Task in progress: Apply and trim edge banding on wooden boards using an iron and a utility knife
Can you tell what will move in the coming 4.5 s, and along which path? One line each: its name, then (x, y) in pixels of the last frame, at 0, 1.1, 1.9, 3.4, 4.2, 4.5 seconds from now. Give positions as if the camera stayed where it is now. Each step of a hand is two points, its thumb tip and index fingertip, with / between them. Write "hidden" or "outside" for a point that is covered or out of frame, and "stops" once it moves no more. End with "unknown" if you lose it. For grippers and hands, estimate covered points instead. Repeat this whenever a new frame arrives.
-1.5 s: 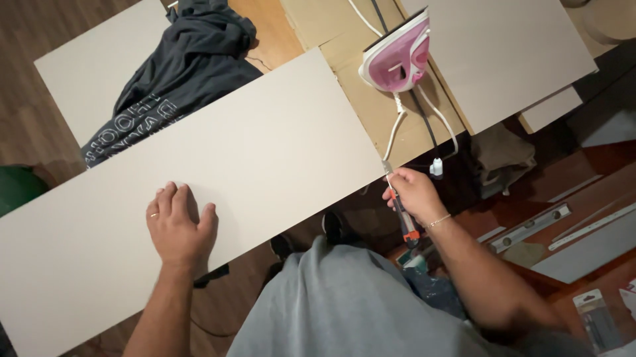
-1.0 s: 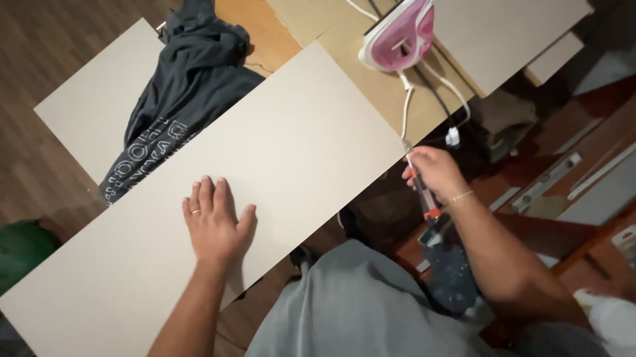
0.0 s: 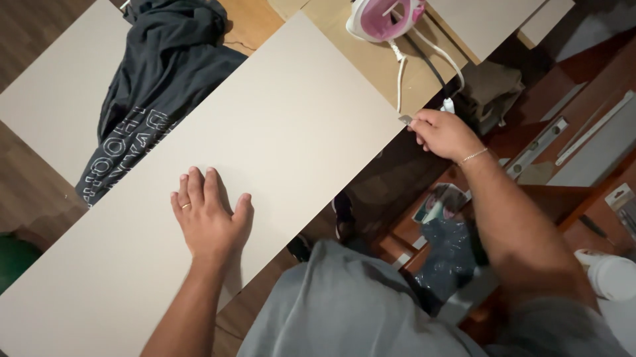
orange and black utility knife: (429, 139) (427, 138) (429, 155) (414, 172) (391, 191) (418, 167)
left hand: (249, 199)/(210, 171) (248, 198)/(209, 170) (248, 198)/(209, 170) (248, 196)/(209, 169) (245, 197)/(208, 170) (187, 224)/(165, 227)
right hand: (413, 124)/(412, 133) (412, 125)/(411, 136) (414, 123)/(409, 132) (400, 135)/(394, 138) (380, 153)/(375, 155) (406, 130)/(401, 132)

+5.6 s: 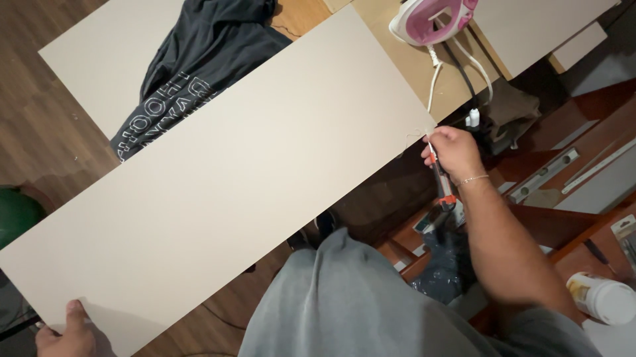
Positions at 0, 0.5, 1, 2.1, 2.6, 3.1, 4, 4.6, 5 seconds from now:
orange and black utility knife: (439, 174) (437, 174) (432, 174) (405, 196) (373, 219) (334, 249) (280, 287) (227, 326) (201, 345)
left hand: (74, 303)/(63, 322) (73, 302)/(63, 324) (70, 301)/(46, 329) (75, 300)/(72, 336) (79, 303)/(76, 325) (71, 308)/(71, 316) (77, 305)/(85, 313) stops
right hand: (433, 139)/(424, 143) (434, 140)/(423, 144) (428, 144)/(417, 148) (396, 164)/(388, 168) (366, 186)/(359, 189) (327, 214)/(322, 220) (273, 253)/(270, 252) (222, 292)/(220, 285) (196, 310)/(193, 306)

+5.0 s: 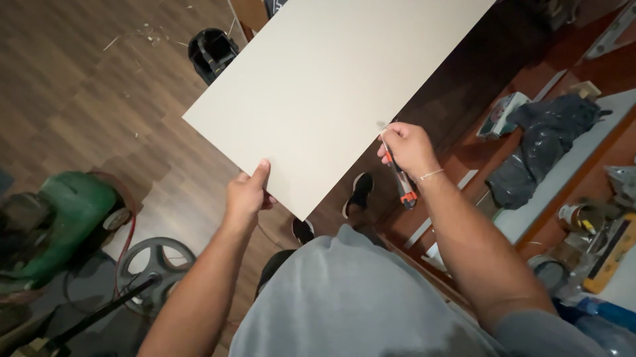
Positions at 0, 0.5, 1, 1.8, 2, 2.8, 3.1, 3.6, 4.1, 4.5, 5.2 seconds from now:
orange and black utility knife: (396, 171) (374, 193) (350, 225) (341, 257) (400, 232) (496, 86) (560, 1) outside outside outside outside
left hand: (265, 162)/(266, 178) (264, 163)/(265, 176) (266, 161)/(269, 175) (267, 163)/(268, 174) (283, 183)/(253, 167) (356, 97)/(332, 77) (393, 34)/(365, 6) (399, 25)/outside (403, 18)/outside (405, 17)/outside (400, 27)/outside
right hand: (387, 136)/(379, 138) (363, 161)/(356, 164) (337, 192)/(330, 198) (319, 253)/(318, 261) (383, 202)/(379, 204) (498, 55)/(495, 58) outside outside outside outside outside

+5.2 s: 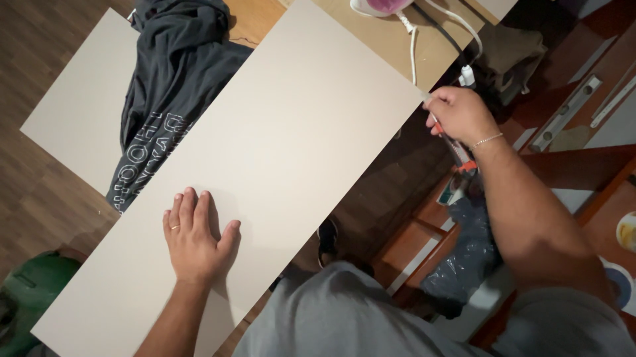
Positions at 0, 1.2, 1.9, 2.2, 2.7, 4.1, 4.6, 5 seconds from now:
orange and black utility knife: (448, 138) (432, 158) (431, 159) (410, 182) (424, 161) (387, 210) (331, 275) (303, 309)
left hand: (238, 224)/(204, 195) (240, 225)/(206, 195) (239, 224)/(206, 195) (239, 224)/(205, 193) (237, 224)/(203, 193) (193, 249)/(167, 229) outside (111, 355)/(116, 350)
right hand: (430, 104)/(425, 109) (416, 125)/(411, 122) (414, 123)/(410, 122) (394, 146)/(390, 145) (411, 125)/(407, 124) (370, 171)/(367, 171) (315, 237)/(311, 245) (284, 275)/(285, 271)

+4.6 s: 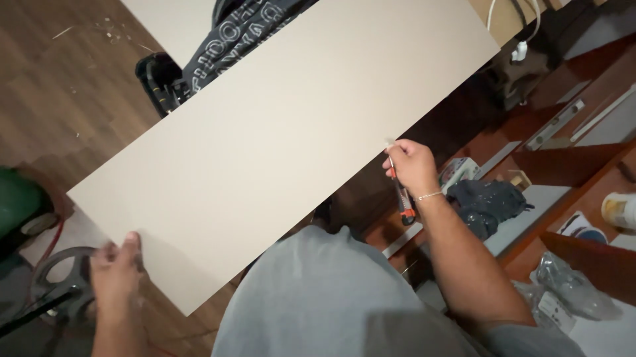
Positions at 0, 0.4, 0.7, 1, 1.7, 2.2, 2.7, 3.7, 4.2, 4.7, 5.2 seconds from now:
orange and black utility knife: (399, 186) (360, 219) (346, 233) (352, 228) (336, 238) (309, 260) (314, 256) (295, 266) (244, 314) (248, 311) (237, 317)
left hand: (130, 235)/(111, 243) (152, 238)/(152, 238) (152, 241)/(151, 239) (149, 242)/(150, 239) (161, 246)/(169, 246) (161, 245)/(171, 256) (160, 246)/(170, 255) (155, 250)/(160, 259) stops
right hand: (391, 150)/(385, 158) (350, 184)/(346, 183) (334, 198)/(331, 198) (342, 195)/(338, 193) (327, 202)/(323, 203) (300, 223)/(296, 222) (306, 219)/(304, 216) (289, 228)/(285, 227) (234, 277)/(229, 279) (239, 272)/(235, 275) (229, 283)/(226, 283)

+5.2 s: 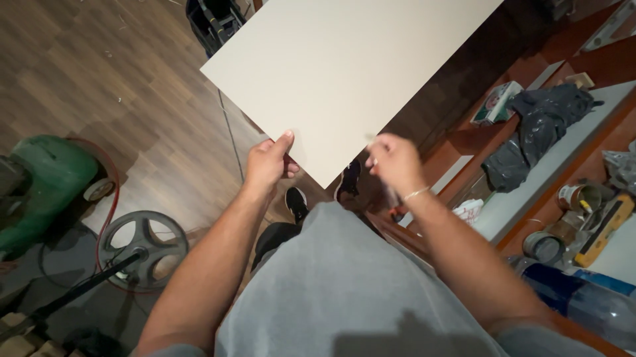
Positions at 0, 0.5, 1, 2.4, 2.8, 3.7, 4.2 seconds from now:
orange and black utility knife: (385, 181) (365, 193) (357, 199) (361, 194) (351, 207) (396, 215) (436, 187)
left hand: (288, 134)/(291, 148) (289, 134)/(291, 148) (290, 135)/(292, 148) (290, 134)/(293, 149) (289, 135)/(292, 149) (359, 215)/(356, 182) (294, 184)/(281, 201)
right hand: (374, 148)/(367, 152) (349, 171)/(344, 174) (341, 182)/(336, 181) (345, 178)/(341, 181) (331, 192)/(331, 200) (382, 212)/(369, 197) (417, 169)/(415, 178)

